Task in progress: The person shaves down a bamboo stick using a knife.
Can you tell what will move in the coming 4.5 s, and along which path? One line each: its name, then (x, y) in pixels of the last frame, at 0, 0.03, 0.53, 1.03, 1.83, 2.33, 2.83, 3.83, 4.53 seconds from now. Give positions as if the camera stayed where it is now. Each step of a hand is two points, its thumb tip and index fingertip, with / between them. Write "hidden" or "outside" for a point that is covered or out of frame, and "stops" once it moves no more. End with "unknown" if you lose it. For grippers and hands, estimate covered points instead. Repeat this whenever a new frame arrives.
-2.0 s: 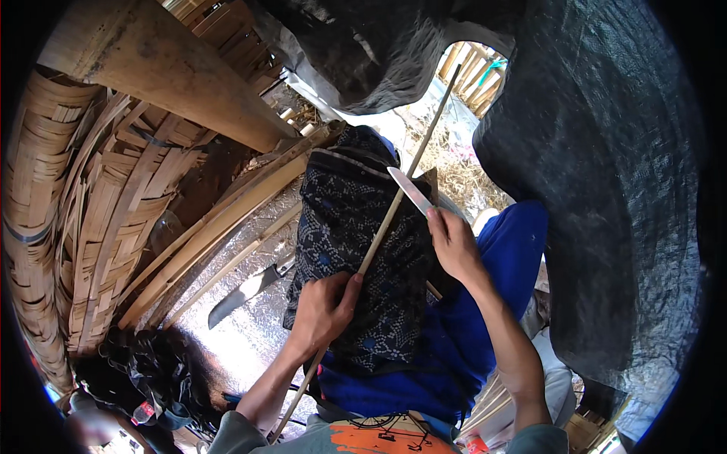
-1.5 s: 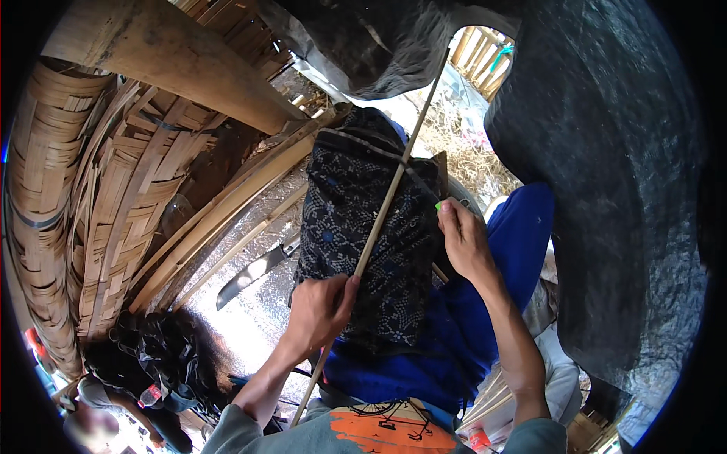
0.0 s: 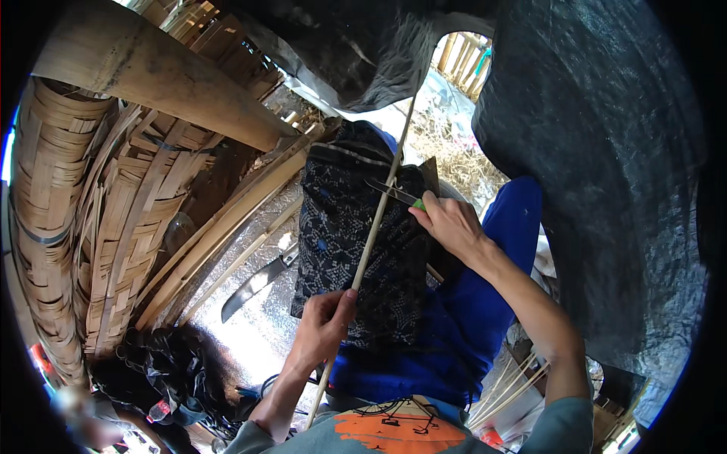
long thin bamboo stick: (368, 247) (370, 246) (378, 248) (380, 248) (392, 250) (356, 254) (369, 251) (376, 242) (373, 246)
small green-handled knife: (410, 200) (413, 201) (414, 210) (459, 199) (423, 223) (384, 224) (401, 226) (396, 235) (399, 234)
left hand: (351, 287)/(349, 319) (354, 287)/(351, 320) (364, 304)/(355, 336) (373, 307)/(366, 337) (382, 292)/(373, 312) (355, 264)/(350, 283) (371, 249)/(366, 272) (377, 258)/(370, 284) (371, 261)/(361, 274)
right hand: (412, 206)/(433, 210) (414, 208)/(434, 211) (418, 210)/(432, 221) (455, 202)/(462, 221) (422, 232)/(431, 243) (386, 232)/(404, 238) (406, 232)/(422, 240) (400, 241)/(417, 248) (403, 242)/(415, 252)

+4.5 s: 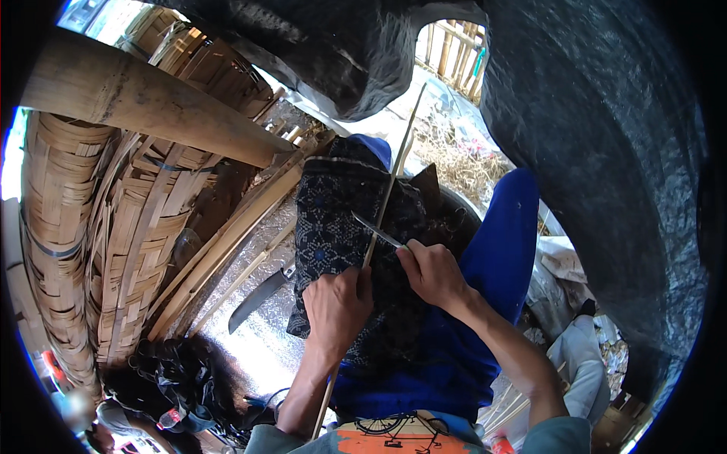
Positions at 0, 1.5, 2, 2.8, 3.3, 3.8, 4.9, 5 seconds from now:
long thin bamboo stick: (368, 257) (379, 237) (365, 243) (372, 251) (369, 256) (362, 251) (367, 249) (359, 249)
small green-handled knife: (395, 243) (426, 158) (404, 253) (417, 229) (395, 252) (419, 219) (415, 243) (408, 250)
left hand: (366, 271)/(357, 285) (337, 215)/(338, 247) (363, 247)/(362, 282) (367, 257)/(366, 288) (371, 264)/(369, 286) (364, 255)/(355, 282) (362, 254)/(363, 294) (353, 252)/(356, 291)
right hand: (400, 251)/(414, 261) (394, 178)/(422, 183) (412, 255)/(429, 262) (418, 238)/(434, 252) (398, 258)/(417, 267) (425, 228)/(437, 243) (418, 252)/(430, 266) (412, 258)/(426, 272)

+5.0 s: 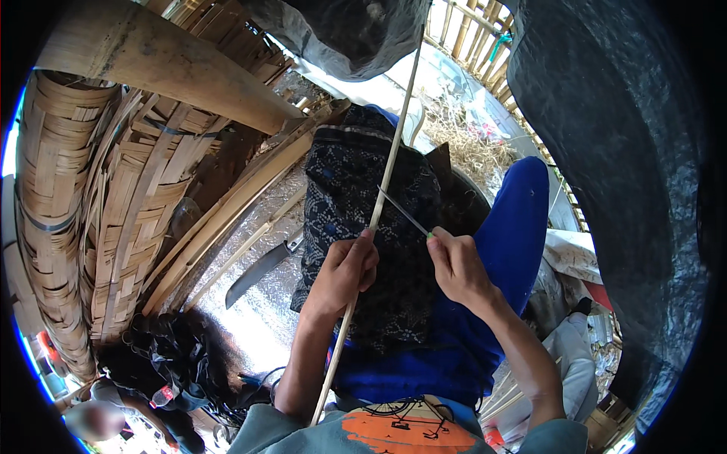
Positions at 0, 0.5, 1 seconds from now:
long thin bamboo stick: (374, 224) (377, 234) (392, 228)
small green-handled knife: (423, 229) (410, 217) (411, 237)
left hand: (367, 227)/(367, 269) (371, 239)/(364, 278) (383, 245)/(379, 285)
right hand: (427, 237)/(439, 253) (415, 225)/(430, 237) (413, 244)/(434, 248)

